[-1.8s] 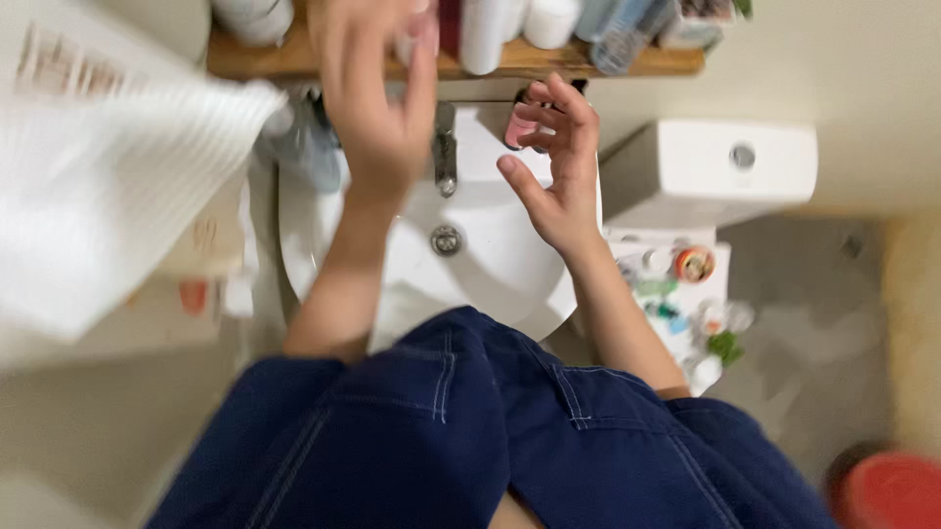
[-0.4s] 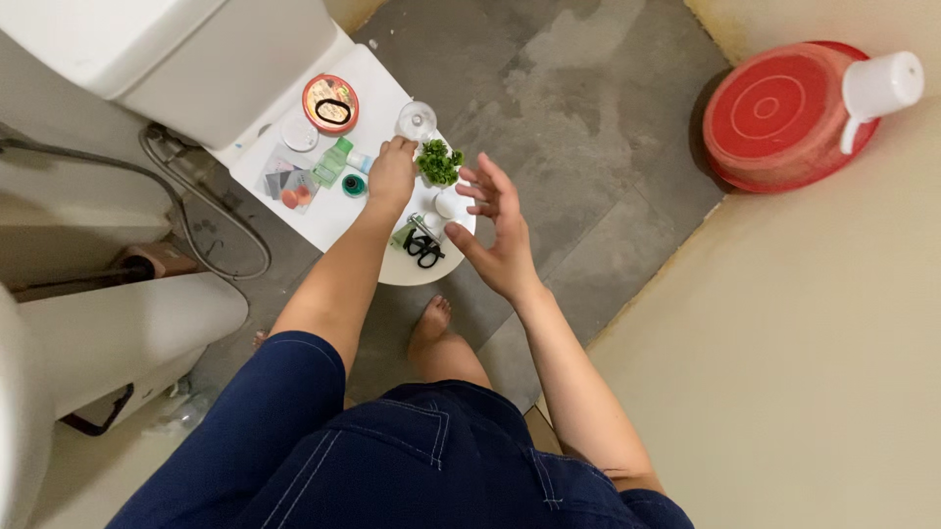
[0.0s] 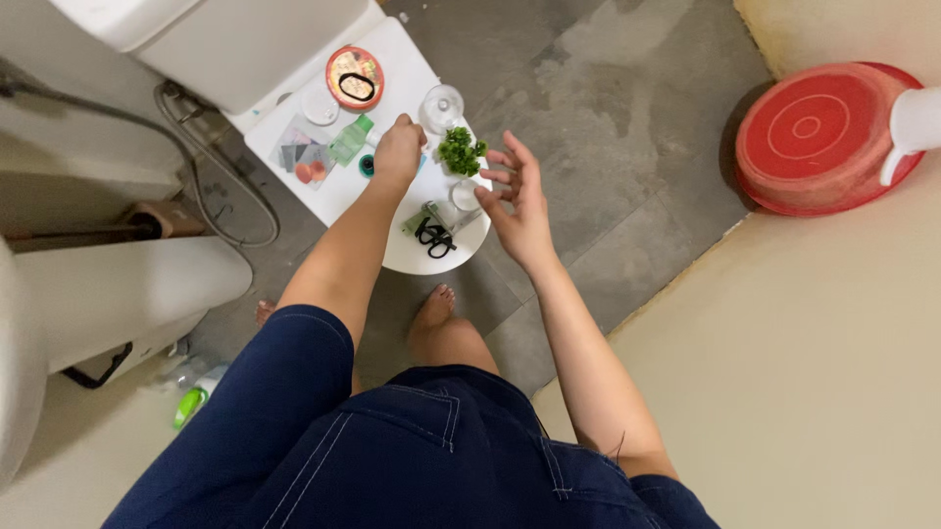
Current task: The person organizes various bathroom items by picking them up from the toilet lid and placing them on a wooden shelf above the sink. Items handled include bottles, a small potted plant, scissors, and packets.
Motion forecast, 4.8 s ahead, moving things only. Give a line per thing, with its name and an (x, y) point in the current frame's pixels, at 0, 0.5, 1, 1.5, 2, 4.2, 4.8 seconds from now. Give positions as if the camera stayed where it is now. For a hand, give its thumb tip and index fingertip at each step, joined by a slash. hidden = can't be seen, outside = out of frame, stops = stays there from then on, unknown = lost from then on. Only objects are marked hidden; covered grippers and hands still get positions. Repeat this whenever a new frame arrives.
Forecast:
white dropper bottle with orange cap: hidden (444, 152) (465, 186) (42, 319) outside outside outside
green dropper bottle with black cap: (368, 165) (377, 160) (384, 156) outside outside hidden outside
left hand: (417, 141)/(421, 144) (424, 142)/(428, 118) (395, 168)/(381, 144) (33, 282)/outside unknown
right hand: (478, 192)/(508, 135) (426, 166)/(438, 131) (445, 200)/(458, 172) (128, 281)/(116, 244) outside outside outside

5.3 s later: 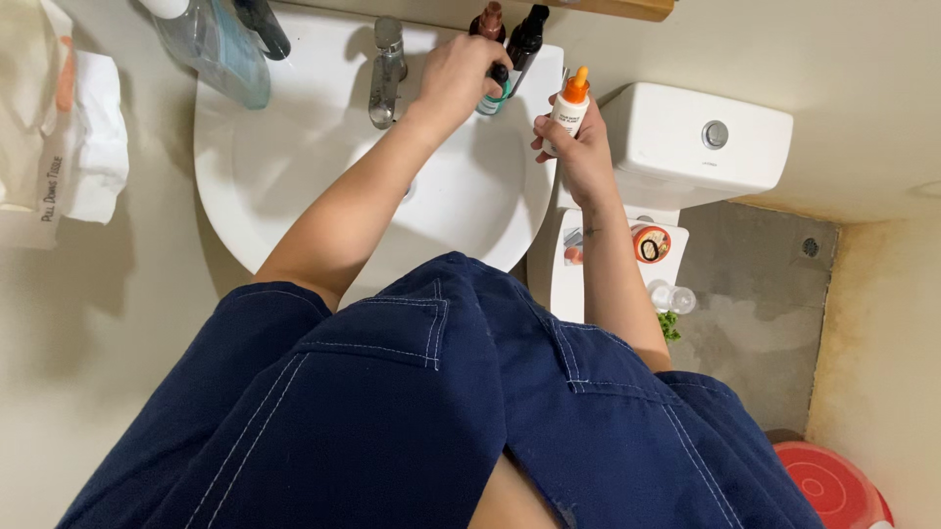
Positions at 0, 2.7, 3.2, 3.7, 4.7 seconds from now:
right hand: (541, 123)/(553, 99) (453, 111)/outside (468, 122)/(511, 24) (494, 137)/(546, 53) (750, 378)/(809, 372)

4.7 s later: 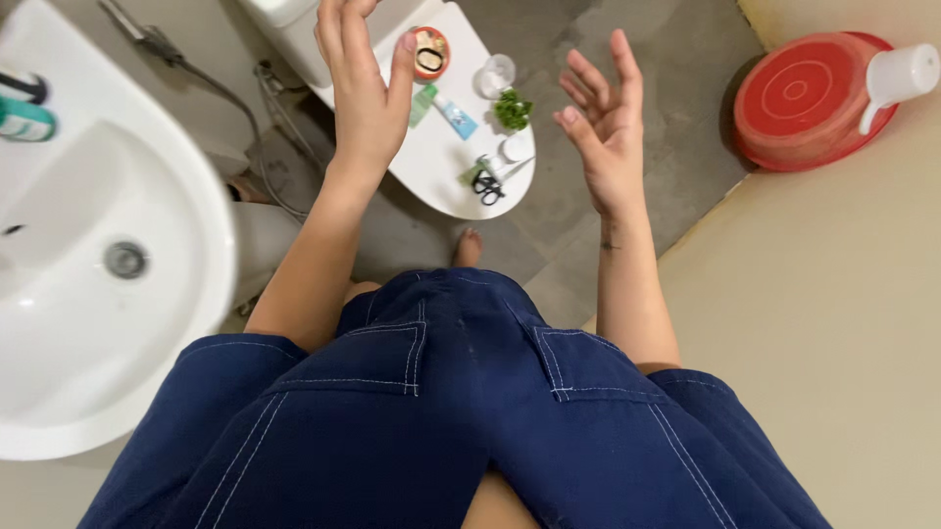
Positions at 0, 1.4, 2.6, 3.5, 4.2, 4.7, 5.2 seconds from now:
small white cream jar: (518, 147) (518, 147) (591, 153) (215, 188) outside outside outside
clear plastic lidded container: (496, 75) (496, 75) hidden (40, 340) outside outside outside
left hand: (410, 43)/outside (500, 152)/(484, 98) (491, 121)/(505, 95) (108, 358)/outside outside outside outside
right hand: (558, 115)/(616, 41) (553, 161)/(564, 125) (593, 177)/(608, 134) (230, 181)/(137, 113) outside outside outside

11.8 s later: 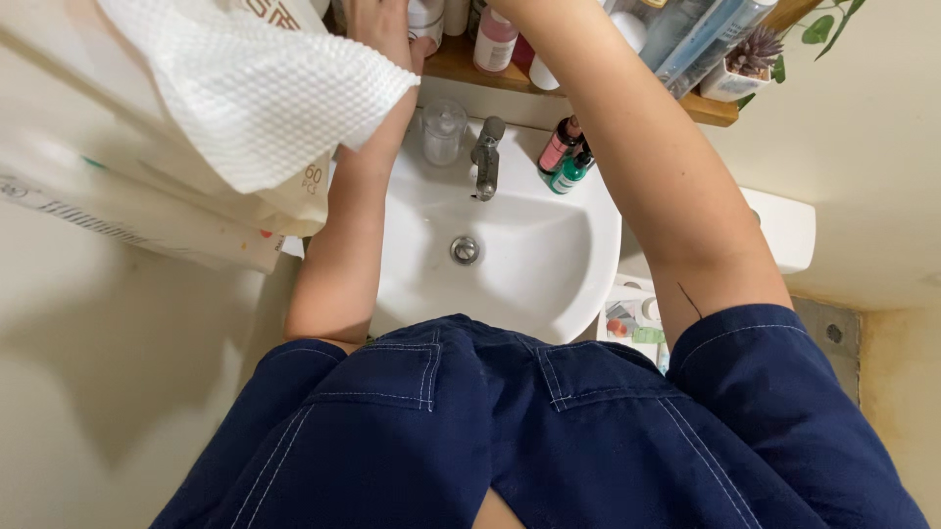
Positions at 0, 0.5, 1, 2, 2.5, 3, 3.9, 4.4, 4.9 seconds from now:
small white cream jar: (423, 21) hidden hidden outside stops
left hand: (427, 40)/outside (424, 19)/(404, 14) outside/(378, 13) (493, 212)/(477, 162) (492, 220)/(478, 173) (496, 226)/(485, 181) (692, 328)/(703, 290) (731, 387)/(741, 356) (731, 394)/(738, 364)

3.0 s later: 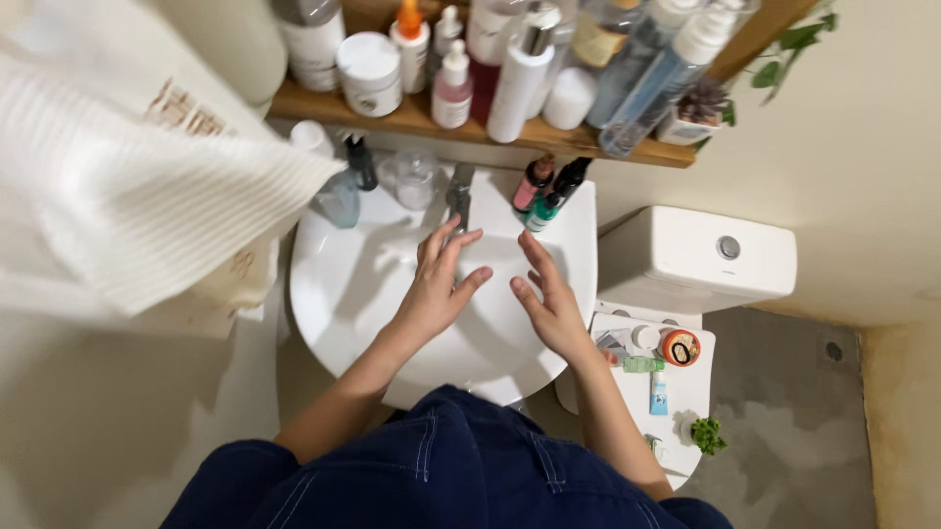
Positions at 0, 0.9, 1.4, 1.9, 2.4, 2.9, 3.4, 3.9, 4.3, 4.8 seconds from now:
small green plant in white pot: (704, 435) (704, 435) (704, 435) (704, 435) (668, 406) (679, 407) (699, 389) (581, 335) (475, 293) (436, 150)
left hand: (489, 273)/(478, 232) (687, 369)/(695, 331) (737, 432)/(744, 400) (740, 441)/(743, 409) (718, 433)/(718, 401) (679, 418)/(672, 388) (698, 423)/(690, 362) (588, 378)/(547, 302) (490, 335)/(440, 272) (469, 188)/(393, 139)
right hand: (512, 280)/(526, 232) (701, 385)/(734, 353) (763, 469)/(790, 443) (740, 461)/(764, 437) (647, 416)/(681, 396) (671, 410)/(684, 395) (708, 404)/(706, 370) (585, 377)/(603, 314) (494, 343)/(518, 270) (493, 339)/(507, 276)

